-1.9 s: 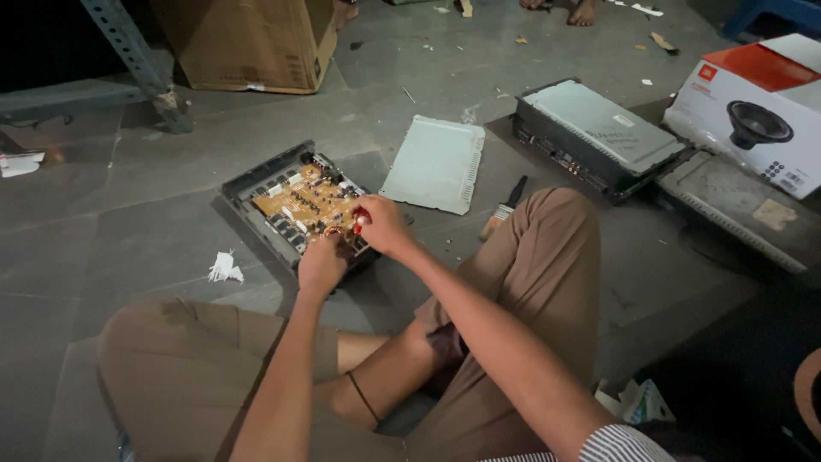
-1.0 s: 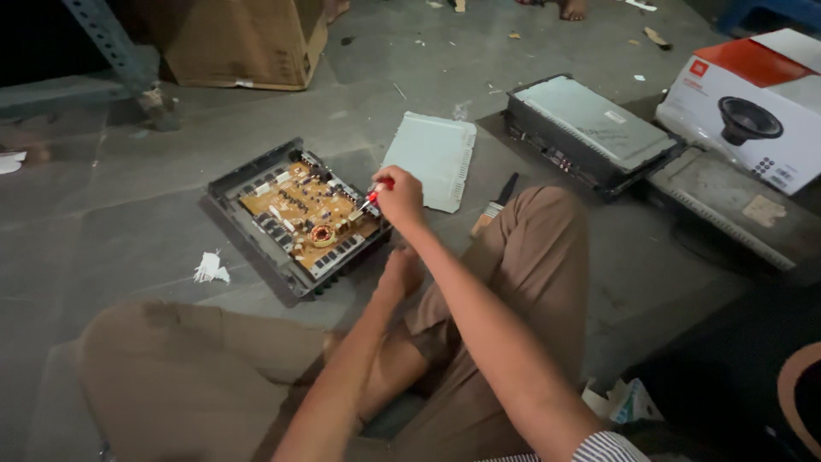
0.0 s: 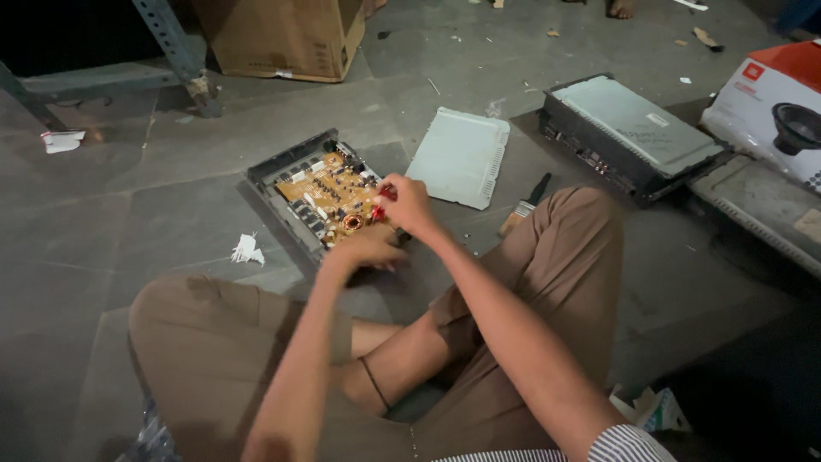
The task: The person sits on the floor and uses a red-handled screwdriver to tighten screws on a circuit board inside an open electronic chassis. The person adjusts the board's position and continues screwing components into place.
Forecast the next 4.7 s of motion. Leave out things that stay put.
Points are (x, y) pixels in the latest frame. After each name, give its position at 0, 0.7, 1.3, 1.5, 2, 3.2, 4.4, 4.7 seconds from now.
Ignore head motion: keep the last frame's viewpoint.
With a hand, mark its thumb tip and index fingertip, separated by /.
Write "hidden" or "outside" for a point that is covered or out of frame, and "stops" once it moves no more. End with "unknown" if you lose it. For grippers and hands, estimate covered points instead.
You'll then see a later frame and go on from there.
red-handled screwdriver: (381, 205) (341, 229) (339, 231) (337, 231) (339, 231) (333, 231) stops
left hand: (398, 259)/(388, 260) (337, 244)/(337, 227) (334, 248)/(336, 235) (335, 249)/(336, 236) (337, 247)/(342, 237) (336, 243)/(332, 227) (344, 242)/(347, 234) (340, 249)/(343, 238)
right hand: (377, 199)/(379, 188) (343, 234)/(335, 220) (341, 236)/(333, 223) (340, 236)/(333, 222) (339, 237)/(343, 223) (344, 235)/(336, 223) (342, 234)/(339, 226) (339, 241)/(336, 234)

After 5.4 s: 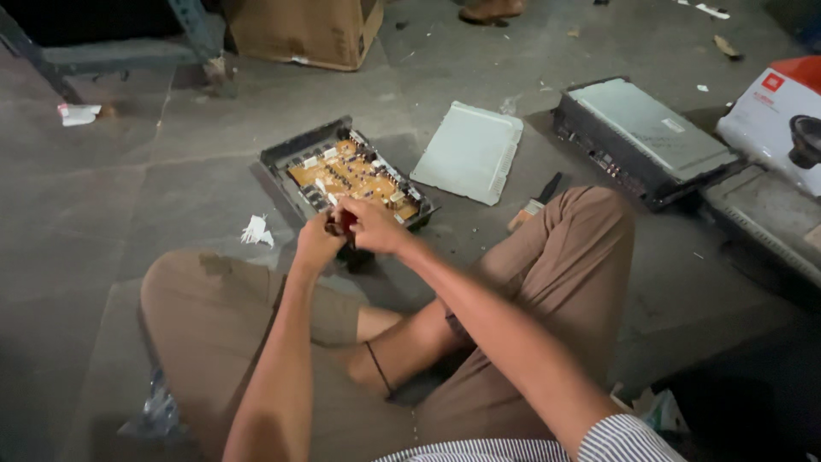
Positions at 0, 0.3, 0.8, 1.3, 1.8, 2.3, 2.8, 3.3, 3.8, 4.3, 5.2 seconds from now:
right hand: (353, 229)/(339, 213) (340, 226)/(347, 215) (345, 221)/(352, 208) (356, 213)/(355, 203) (351, 227)/(348, 215) (345, 227)/(354, 217) (349, 223)/(359, 213) (346, 225)/(340, 216) (348, 227)/(342, 216) (349, 227)/(357, 205) (346, 224)/(350, 214)

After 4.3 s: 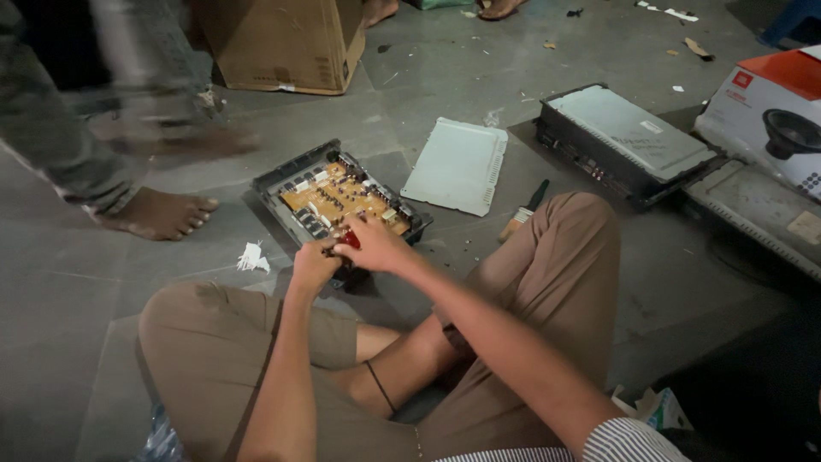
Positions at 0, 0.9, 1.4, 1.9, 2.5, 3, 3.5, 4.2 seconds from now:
right hand: (344, 249)/(351, 226) (341, 246)/(345, 235) (344, 245)/(335, 236) (335, 245)/(330, 237) (342, 244)/(350, 236) (344, 247)/(336, 240) stops

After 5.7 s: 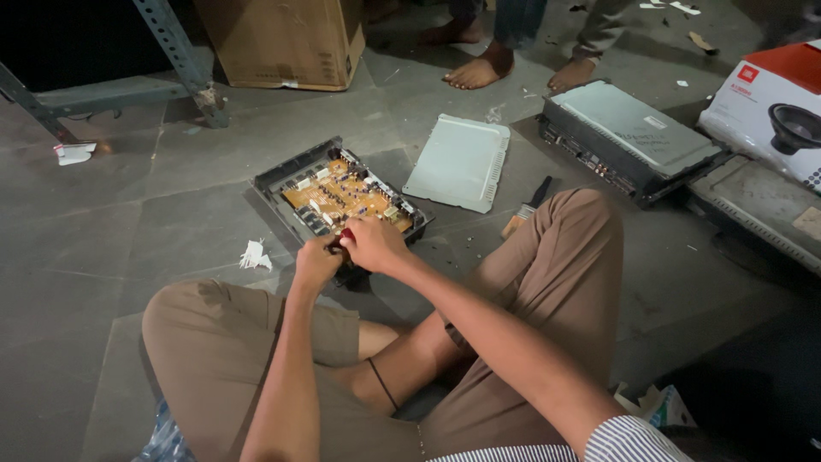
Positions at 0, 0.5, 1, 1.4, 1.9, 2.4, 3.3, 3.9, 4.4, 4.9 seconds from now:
left hand: (343, 251)/(339, 237) (363, 312)/(343, 309) (429, 328)/(414, 324) (436, 324)/(421, 322) (435, 322)/(422, 322) (430, 326)/(418, 327) (336, 258)/(332, 243) stops
right hand: (343, 241)/(352, 234) (348, 242)/(349, 231) (344, 255)/(341, 244) (344, 252)/(344, 240) (343, 253)/(340, 238) (344, 252)/(339, 239) (341, 250)/(334, 234) (339, 244)/(337, 234) (341, 241)/(348, 226) (343, 241)/(344, 229)

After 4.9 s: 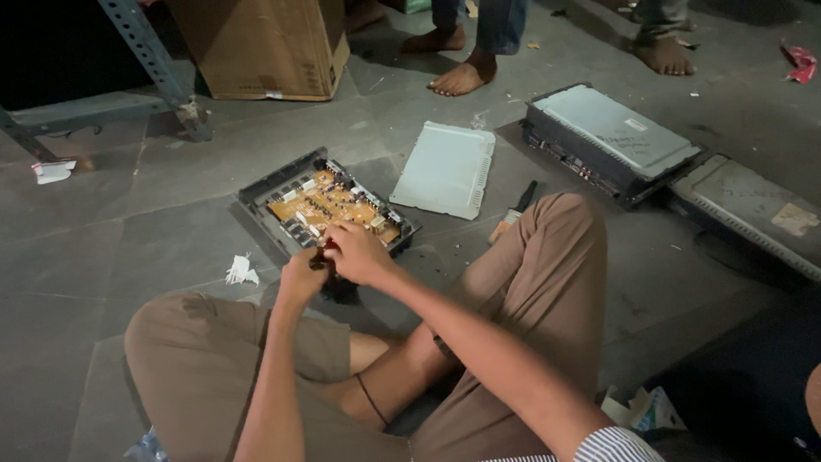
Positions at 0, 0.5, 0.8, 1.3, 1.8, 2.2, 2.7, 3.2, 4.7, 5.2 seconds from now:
right hand: (328, 253)/(329, 241) (327, 254)/(321, 245) (324, 257)/(336, 240) (325, 257)/(330, 242) (345, 215)/(348, 215) (330, 250)/(334, 239) (328, 257)/(320, 247) (328, 253)/(324, 236) (330, 255)/(333, 245) (325, 249)/(329, 233)

